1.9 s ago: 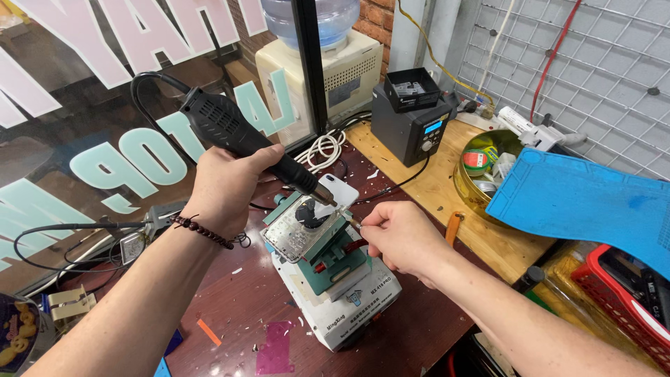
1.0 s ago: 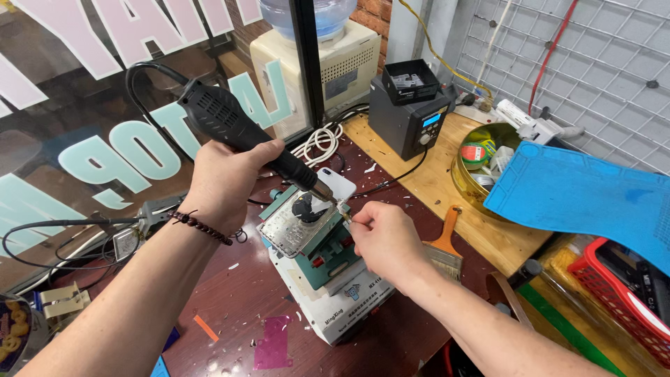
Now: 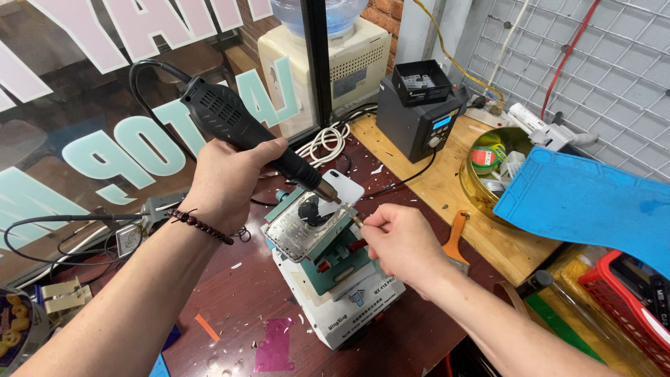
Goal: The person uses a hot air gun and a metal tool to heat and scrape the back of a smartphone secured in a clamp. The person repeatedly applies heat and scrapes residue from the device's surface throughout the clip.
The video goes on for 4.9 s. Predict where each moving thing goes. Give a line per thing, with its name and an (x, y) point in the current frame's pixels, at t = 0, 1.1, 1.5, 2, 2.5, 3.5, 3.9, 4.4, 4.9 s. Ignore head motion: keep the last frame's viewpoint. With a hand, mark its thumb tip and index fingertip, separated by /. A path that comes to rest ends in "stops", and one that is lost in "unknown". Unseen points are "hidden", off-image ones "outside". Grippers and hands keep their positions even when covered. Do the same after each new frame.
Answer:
black hot air gun: (253, 135) (206, 157) (205, 175) (216, 178) (226, 160) (226, 154) (237, 148) (241, 149) (235, 145)
thin metal scraper tool: (357, 221) (351, 234) (348, 234) (346, 231) (346, 231) (347, 224) (346, 224) (347, 224) (360, 226)
left hand: (280, 142)/(278, 147) (226, 153)/(228, 157) (221, 175)/(226, 175) (232, 175)/(241, 178) (247, 155)/(252, 163) (247, 150)/(250, 158) (258, 148)/(260, 154) (261, 149)/(264, 155) (260, 142)/(261, 149)
right hand: (363, 231)/(363, 236) (360, 249)/(358, 247) (359, 247)/(359, 248) (355, 243)/(359, 242) (356, 240)/(361, 240) (358, 231)/(363, 233) (355, 233)/(360, 235) (355, 232)/(356, 242) (375, 236)/(379, 240)

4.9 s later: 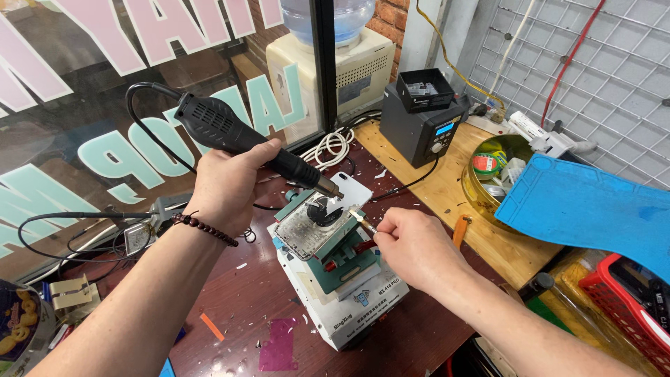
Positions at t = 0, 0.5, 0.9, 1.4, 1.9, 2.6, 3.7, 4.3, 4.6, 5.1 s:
black hot air gun: (249, 145) (256, 144) (256, 144) (249, 143) (258, 149) (253, 145) (185, 210) (177, 208) (186, 227) (202, 230)
thin metal scraper tool: (366, 225) (362, 223) (361, 226) (365, 226) (357, 223) (359, 227) (408, 199) (462, 220) (458, 224) (408, 99)
orange-handled paintbrush: (460, 235) (460, 235) (460, 235) (460, 235) (460, 235) (460, 235) (460, 235) (438, 261) (449, 257) (382, 132)
left hand: (273, 142)/(273, 149) (278, 148)/(278, 152) (280, 148)/(279, 155) (273, 142)/(274, 147) (281, 152)/(278, 162) (276, 149)/(274, 155) (205, 211)/(207, 213) (201, 212)/(184, 198) (211, 232)/(194, 222) (225, 231)/(210, 219)
right hand: (381, 235)/(384, 240) (373, 234)/(378, 243) (368, 232)/(374, 241) (375, 236)/(381, 245) (360, 233)/(368, 240) (367, 238)/(377, 242) (387, 216)/(396, 226) (449, 228)/(471, 232) (442, 242)/(468, 240) (377, 117)/(384, 121)

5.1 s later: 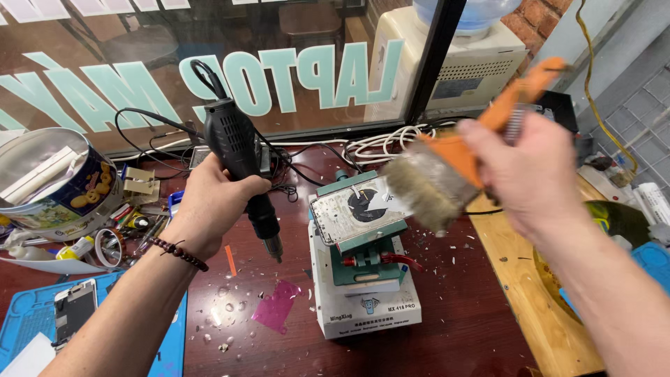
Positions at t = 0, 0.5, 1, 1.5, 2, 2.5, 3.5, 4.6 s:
black hot air gun: (245, 176) (235, 192) (235, 196) (236, 194) (234, 195) (243, 191) (266, 145) (284, 134)
thin metal scraper tool: (515, 120) (467, 83) (427, 142) (324, 157) (487, 102) (474, 133) (432, 247) (421, 235)
orange-handled paintbrush: (463, 152) (416, 137) (382, 176) (312, 172) (452, 138) (444, 161) (455, 246) (455, 246)
left hand: (265, 185)/(256, 168) (253, 199)/(245, 183) (251, 204)/(244, 189) (254, 203)/(246, 188) (252, 204)/(244, 188) (260, 200)/(255, 184) (280, 141)/(273, 139) (299, 129)/(292, 130)
right hand: (467, 129)/(473, 136) (426, 110)/(444, 117) (404, 147)/(422, 150) (322, 170)/(340, 171) (455, 114)/(475, 119) (455, 142)/(468, 141) (414, 256)/(414, 258) (400, 255)/(418, 254)

